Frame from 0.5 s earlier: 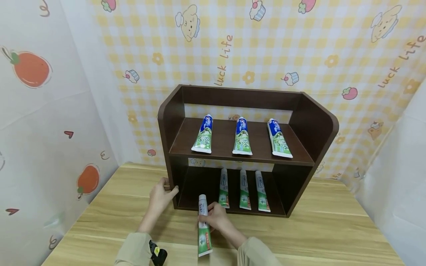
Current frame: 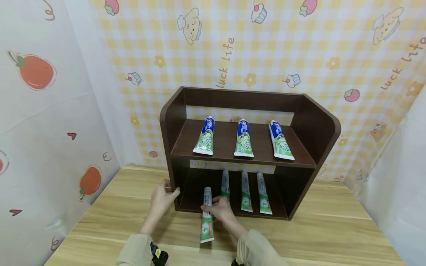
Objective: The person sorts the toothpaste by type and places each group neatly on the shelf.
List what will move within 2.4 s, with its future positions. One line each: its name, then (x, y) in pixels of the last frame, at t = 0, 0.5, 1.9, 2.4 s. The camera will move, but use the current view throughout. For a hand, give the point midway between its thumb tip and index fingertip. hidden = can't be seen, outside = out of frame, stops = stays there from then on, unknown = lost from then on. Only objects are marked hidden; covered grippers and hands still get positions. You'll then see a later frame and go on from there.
green and silver toothpaste tube: (207, 216) (207, 206) (202, 191) (202, 190)
right hand: (204, 207) (205, 198) (200, 188) (201, 191)

